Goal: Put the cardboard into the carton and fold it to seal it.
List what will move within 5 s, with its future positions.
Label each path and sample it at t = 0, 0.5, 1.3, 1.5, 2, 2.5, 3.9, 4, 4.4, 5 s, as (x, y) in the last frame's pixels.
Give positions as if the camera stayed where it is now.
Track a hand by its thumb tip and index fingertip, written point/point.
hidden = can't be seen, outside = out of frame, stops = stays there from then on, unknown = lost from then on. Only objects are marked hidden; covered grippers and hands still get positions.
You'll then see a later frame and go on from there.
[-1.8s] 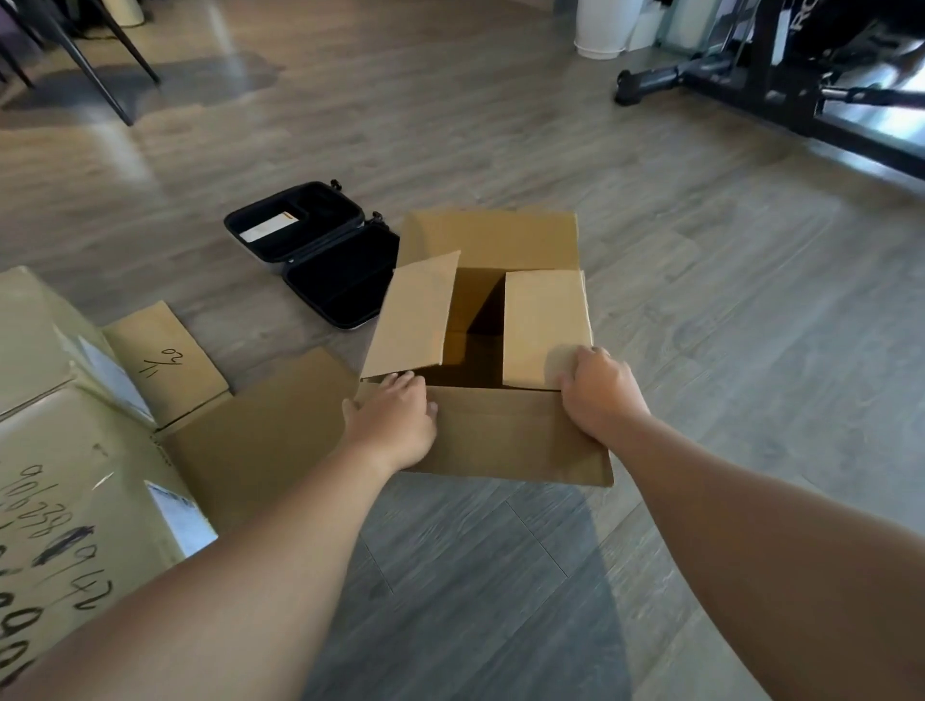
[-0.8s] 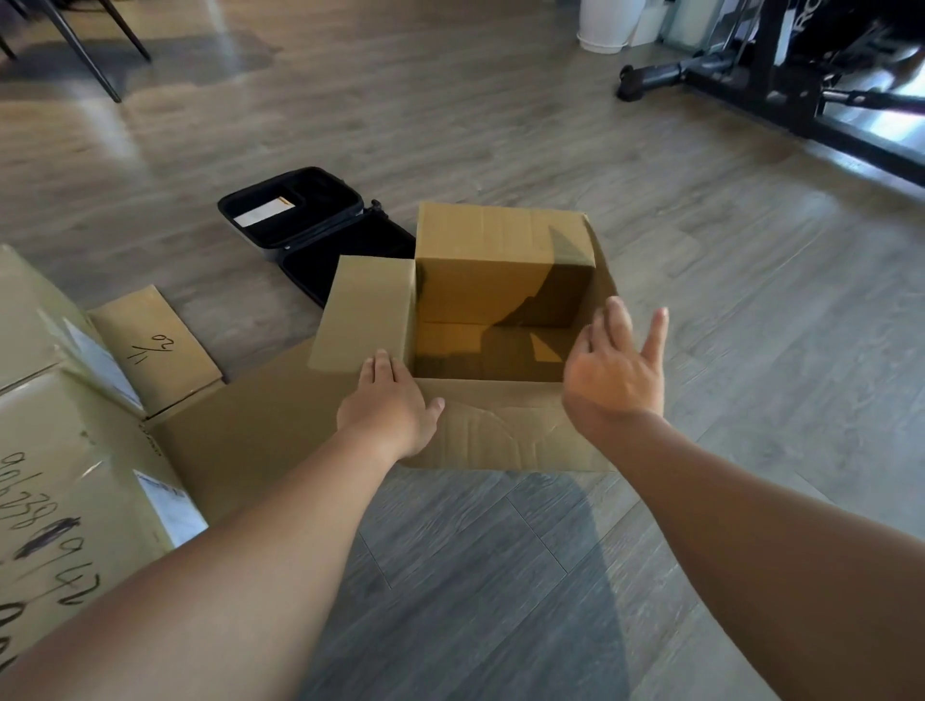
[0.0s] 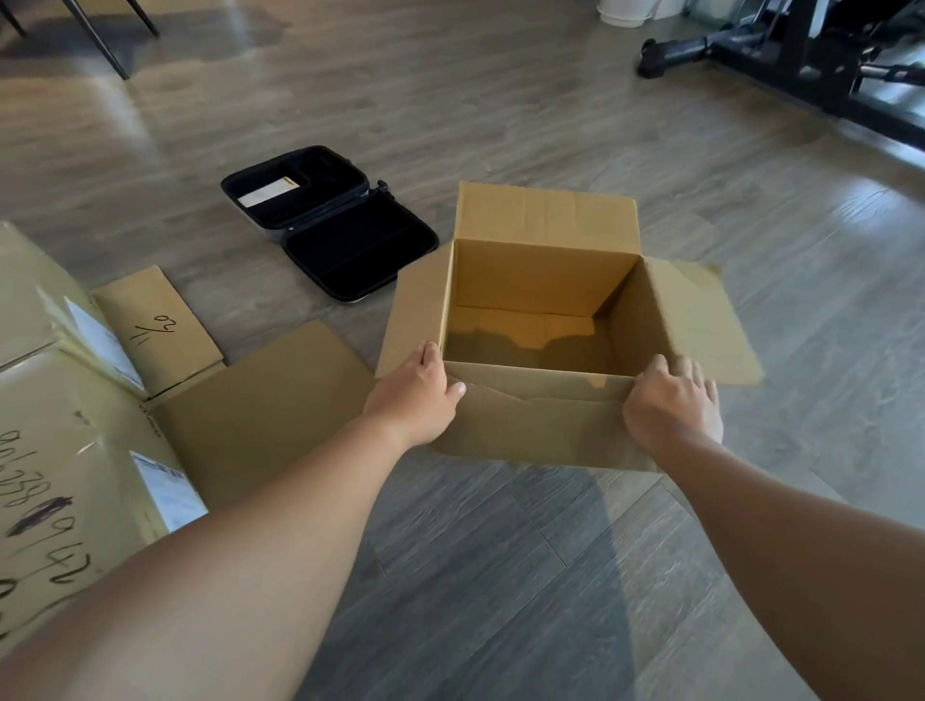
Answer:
brown PICO carton with battery warning mark: (546, 330) (558, 322) (558, 322) (558, 322) (558, 322) (558, 322) (558, 322) (560, 331) (533, 335) (399, 362)
flat brown cardboard sheet: (260, 412) (260, 412) (258, 400) (274, 401) (290, 400) (242, 367) (601, 291) (606, 293) (575, 323) (352, 388)
left hand: (458, 378)/(428, 340) (302, 432)/(294, 457) (272, 486)/(267, 504) (282, 484)/(277, 497) (277, 476)/(271, 482) (191, 416)/(180, 431) (491, 350)/(493, 352) (503, 360)/(505, 363) (472, 356)/(464, 366) (278, 402)/(271, 409)
right hand: (644, 375)/(645, 372) (353, 418)/(348, 383) (353, 419)/(379, 392) (371, 419)/(395, 404) (385, 442)/(401, 440) (347, 415)/(375, 407) (640, 351)/(664, 359) (633, 358)/(654, 360) (602, 362)/(620, 383) (494, 367)/(511, 348)

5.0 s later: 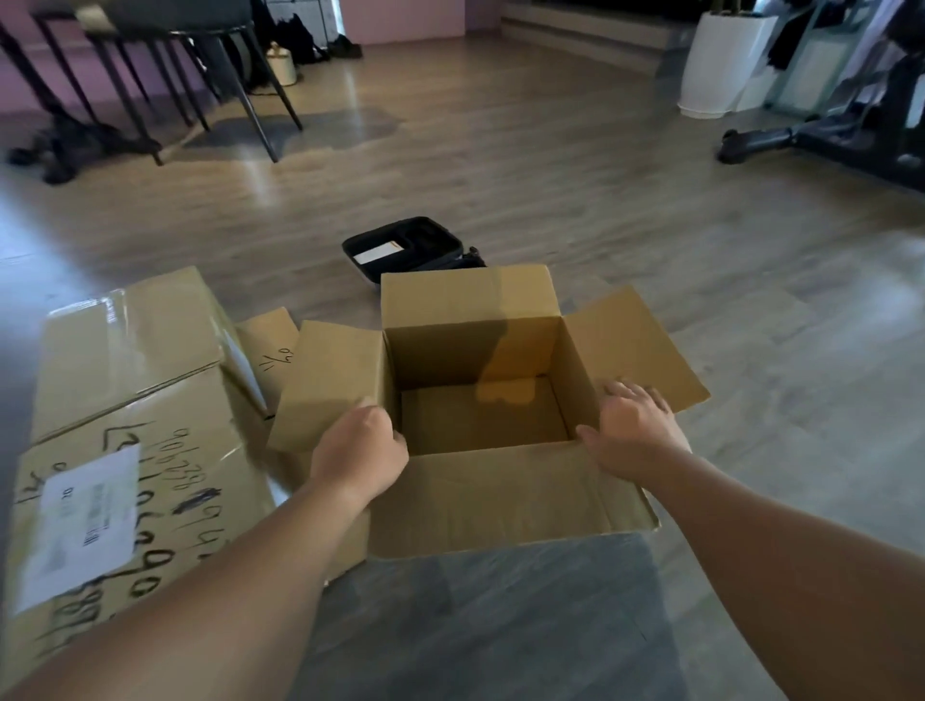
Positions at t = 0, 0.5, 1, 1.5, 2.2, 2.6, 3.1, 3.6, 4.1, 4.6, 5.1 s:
brown PICO carton with battery warning mark: (484, 408) (485, 404) (487, 397) (495, 400) (481, 391) (484, 391) (485, 410) (505, 426) (515, 435) (518, 443) (516, 446)
flat brown cardboard sheet: (481, 415) (462, 416) (462, 416) (462, 416) hidden hidden hidden hidden hidden hidden hidden
left hand: (388, 429)/(380, 435) (319, 432)/(304, 437) (417, 403)/(411, 363) (383, 486)/(407, 422) (392, 431)/(378, 448) (389, 418)/(367, 380) (399, 410)/(376, 427) (412, 420)/(403, 399) (428, 409)/(429, 388) (437, 413)/(383, 354) (431, 414)/(432, 381)
right hand: (581, 420)/(596, 404) (638, 416)/(675, 415) (559, 407)/(553, 371) (653, 453)/(591, 405) (599, 410)/(608, 428) (585, 400)/(584, 354) (579, 417)/(592, 436) (574, 370)/(585, 360) (590, 363)/(613, 354) (623, 420)/(632, 396) (603, 435)/(614, 425)

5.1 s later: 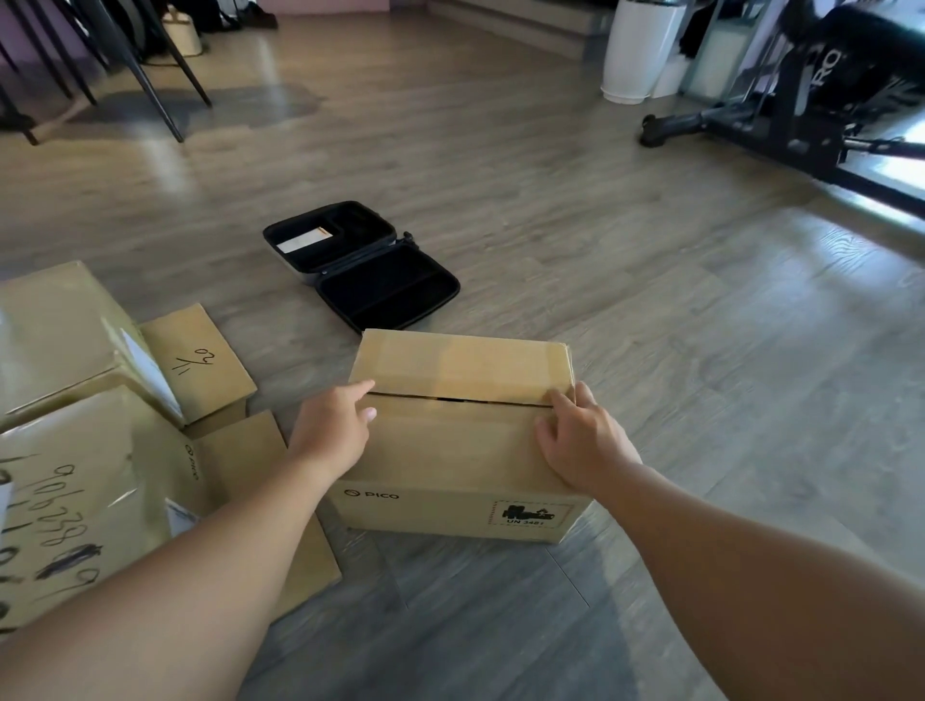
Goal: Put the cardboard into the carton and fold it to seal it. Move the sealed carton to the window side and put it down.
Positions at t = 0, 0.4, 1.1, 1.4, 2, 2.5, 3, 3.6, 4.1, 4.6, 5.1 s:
brown PICO carton with battery warning mark: (460, 431) (452, 423) (115, 168) hidden hidden hidden hidden hidden outside outside outside
left hand: (367, 407)/(367, 372) (359, 399)/(358, 372) outside unknown
right hand: (541, 413)/(551, 403) (543, 396)/(539, 395) (252, 74)/(296, 82) unknown

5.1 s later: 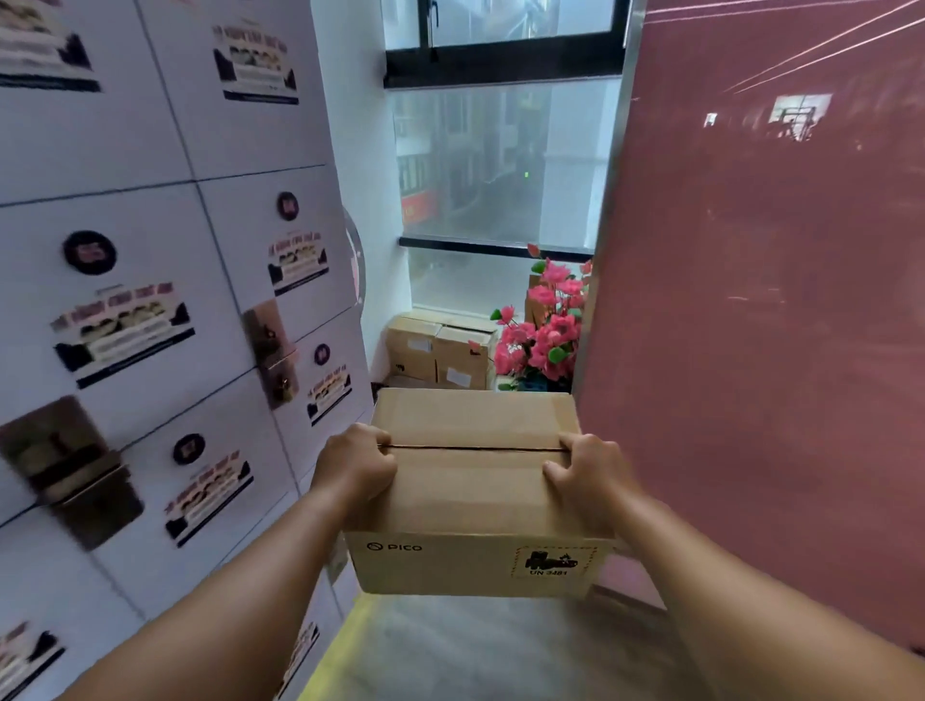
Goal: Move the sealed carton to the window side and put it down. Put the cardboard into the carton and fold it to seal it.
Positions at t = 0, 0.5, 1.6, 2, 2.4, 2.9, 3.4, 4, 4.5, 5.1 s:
brown PICO carton with battery warning mark: (477, 489) (462, 318) (436, 247) (429, 252) (426, 264) (418, 287) (419, 286) (420, 259) hidden hidden
left hand: (390, 451)/(397, 451) (417, 321)/(419, 320) (408, 254)/(411, 255) (403, 258)/(406, 257) (402, 270)/(406, 269) (397, 293)/(401, 291) (404, 292)/(403, 292) (462, 245)/(463, 250) (513, 231)/(514, 239) (554, 265)/(566, 275)
right hand: (541, 453)/(543, 445) (502, 323)/(509, 323) (459, 252)/(462, 254) (451, 261)/(453, 263) (446, 277)/(448, 277) (435, 300)/(437, 300) (436, 298)/(441, 299) (476, 250)/(487, 257) (522, 239)/(526, 249) (546, 273)/(557, 292)

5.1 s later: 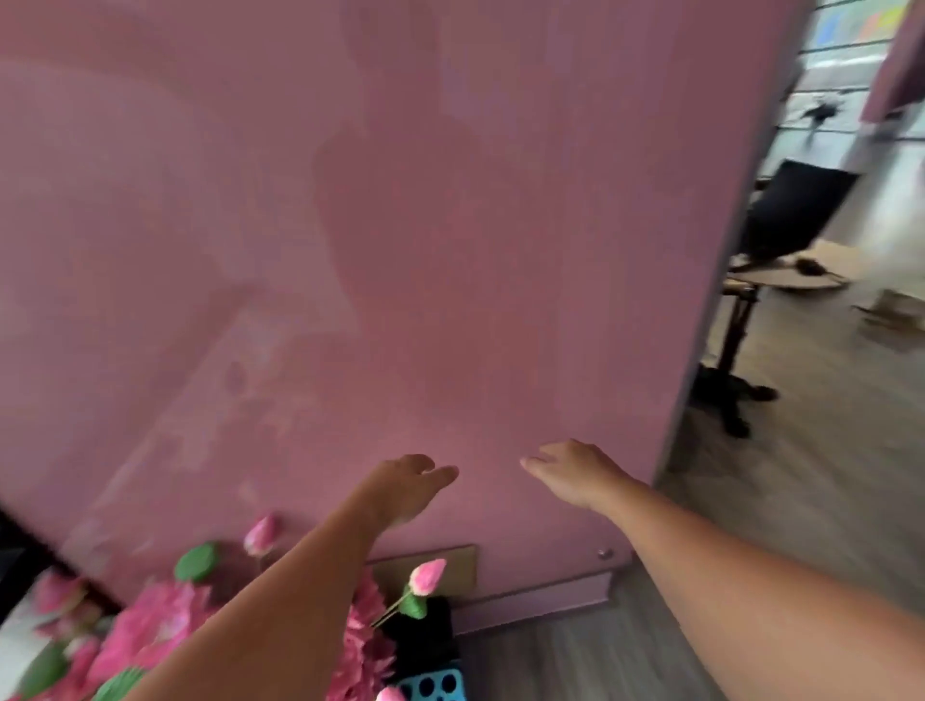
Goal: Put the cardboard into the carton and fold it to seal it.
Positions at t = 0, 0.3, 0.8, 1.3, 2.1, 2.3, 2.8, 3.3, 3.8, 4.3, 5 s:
left hand: (449, 463)/(432, 462) (599, 443)/(577, 441) (842, 399)/(803, 410) outside/(911, 348) outside outside outside outside outside outside outside
right hand: (520, 454)/(539, 445) (660, 450)/(677, 453) (906, 432)/outside outside outside outside outside outside outside outside outside

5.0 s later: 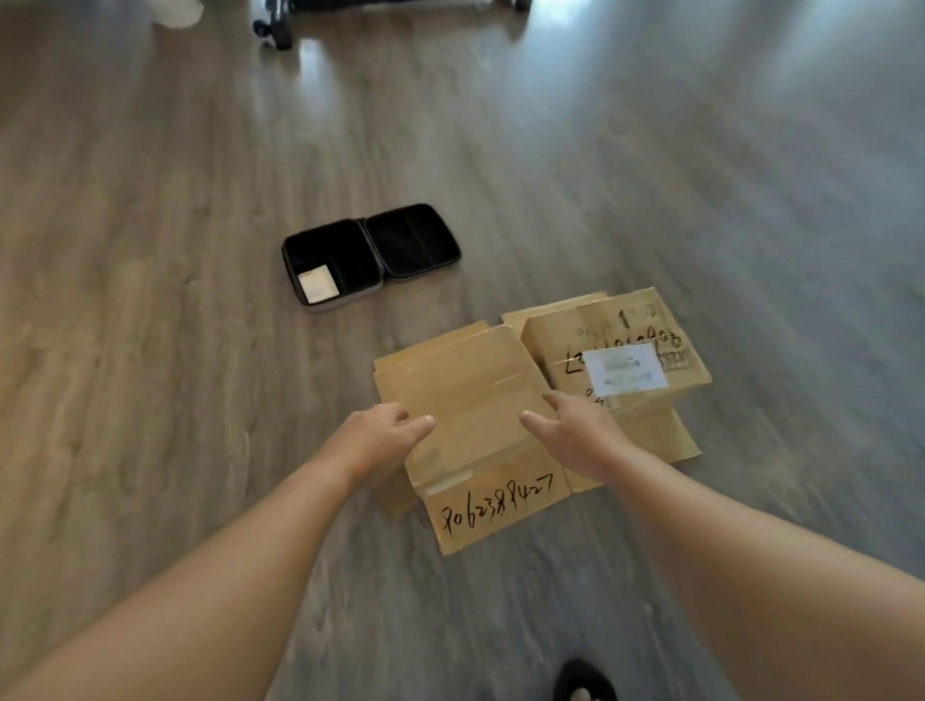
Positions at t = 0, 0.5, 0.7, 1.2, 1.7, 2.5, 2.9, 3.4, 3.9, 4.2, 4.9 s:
taped brown carton marked 11/20: (470, 412) (467, 410) (462, 412) (433, 388) (428, 391) (432, 417) (423, 366) (412, 353) (419, 407) (418, 412) (418, 418)
left hand: (431, 415)/(410, 421) (410, 434)/(400, 447) (402, 440)/(399, 449) (368, 442)/(371, 433) (357, 433)/(359, 441) (333, 399)/(346, 418) (331, 394)/(336, 402) (335, 429)/(334, 402) (324, 435)/(341, 444) (346, 436)/(346, 455) (381, 471)/(374, 427)
right hand: (517, 410)/(543, 391) (508, 403)/(533, 390) (502, 411)/(523, 399) (481, 407)/(509, 384) (490, 414)/(502, 397) (495, 371)/(501, 367) (504, 355)/(503, 389) (488, 401)/(493, 406) (505, 416)/(498, 436) (494, 405)/(488, 413) (451, 438)/(469, 410)

